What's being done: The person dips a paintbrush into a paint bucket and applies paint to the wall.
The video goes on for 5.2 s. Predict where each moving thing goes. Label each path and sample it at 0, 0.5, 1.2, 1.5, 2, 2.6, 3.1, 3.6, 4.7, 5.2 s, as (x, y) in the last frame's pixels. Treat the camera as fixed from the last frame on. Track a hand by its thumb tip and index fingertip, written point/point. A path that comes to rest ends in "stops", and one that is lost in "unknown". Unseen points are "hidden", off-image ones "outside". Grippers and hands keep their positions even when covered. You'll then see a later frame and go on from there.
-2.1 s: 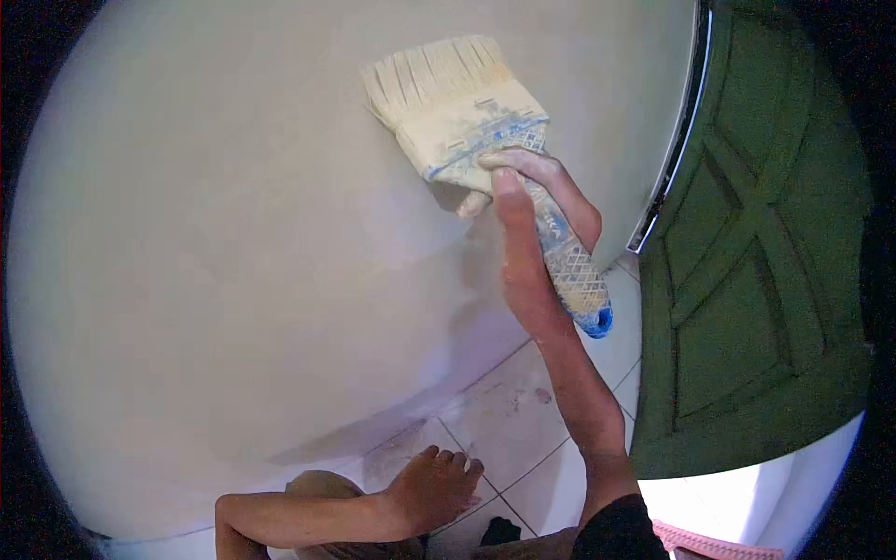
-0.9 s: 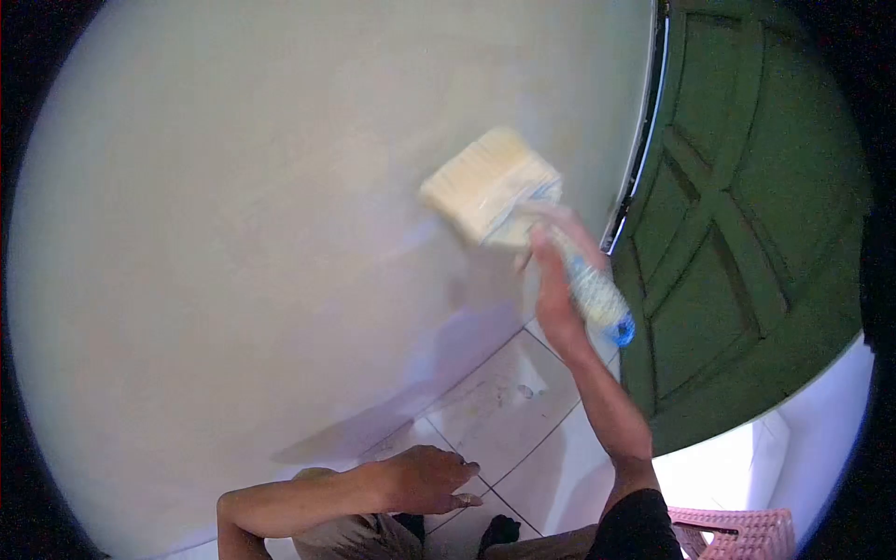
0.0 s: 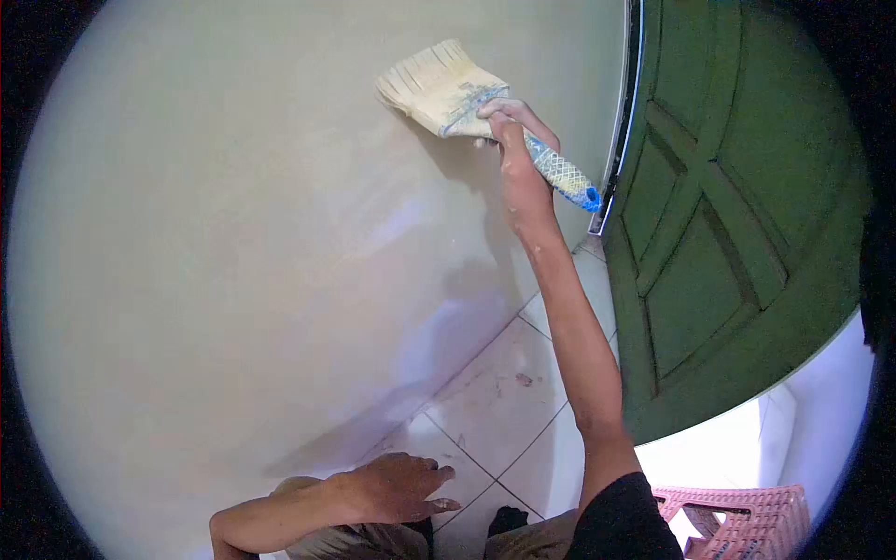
wide paintbrush with blue handle: (484, 115) (494, 180) (497, 151) (479, 71) (516, 126) (562, 129) (428, 181) (439, 125) outside (456, 246)
left hand: (452, 509)/(444, 473) (473, 510)/(461, 473) (418, 515)/(420, 474) (425, 534)/(423, 494) (438, 527)/(430, 490) (442, 534)/(435, 493) (454, 544)/(435, 505) outside/(450, 522) outside/(425, 519) (435, 556)/(426, 506)
right hand: (494, 118)/(478, 119) (503, 178)/(492, 178) (502, 145)/(490, 144) (507, 63)/(488, 62) (527, 122)/(513, 122) (566, 115)/(549, 115) (426, 190)/(425, 189) (430, 94)/(433, 106) outside (452, 251)/(444, 253)

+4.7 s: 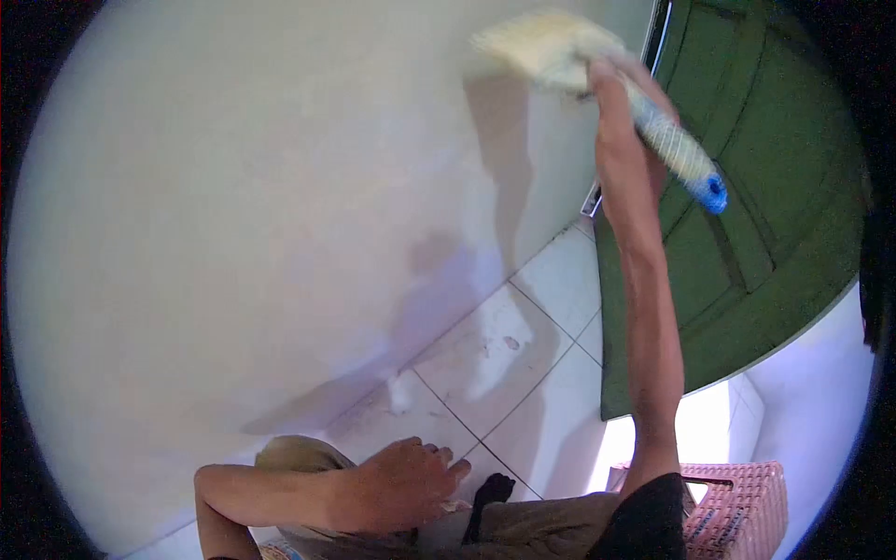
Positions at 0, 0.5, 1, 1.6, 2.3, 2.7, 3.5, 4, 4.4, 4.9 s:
wide paintbrush with blue handle: (602, 77) (470, 251) (488, 144) (461, 219) (565, 112) (397, 178) (385, 178) (516, 126) (423, 180) (519, 104)
left hand: (454, 507)/(451, 471) (461, 500)/(450, 461) (491, 506)/(480, 471) (474, 508)/(464, 471) (455, 507)/(455, 473) (438, 498)/(442, 465) (452, 501)/(447, 465) (448, 501)/(449, 468) (449, 494)/(452, 463) (447, 509)/(452, 476)
right hand: (594, 71)/(576, 60) (467, 256)/(459, 256) (478, 120)/(474, 129) (457, 230)/(453, 222) (551, 131)/(557, 88) (415, 206)/(399, 164) (383, 209)/(388, 186) (499, 139)/(502, 116) (430, 201)/(422, 178) (489, 128)/(489, 113)

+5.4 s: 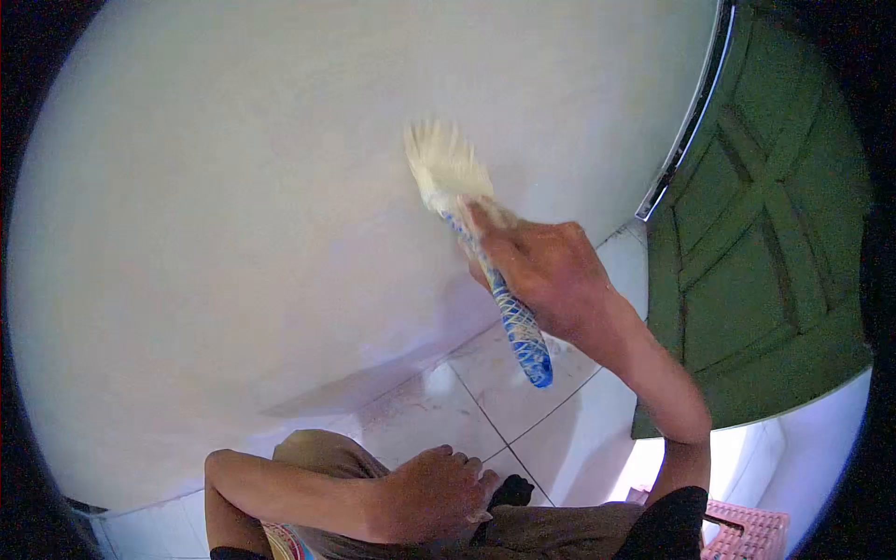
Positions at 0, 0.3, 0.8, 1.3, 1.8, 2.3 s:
wide paintbrush with blue handle: (468, 227) (607, 157) (476, 221) (490, 116) (472, 348) (712, 24)
right hand: (494, 259)/(472, 204) (588, 171)/(581, 161) (491, 223)/(488, 208) (501, 139)/(506, 97) (471, 352)/(465, 355) (717, 18)/outside

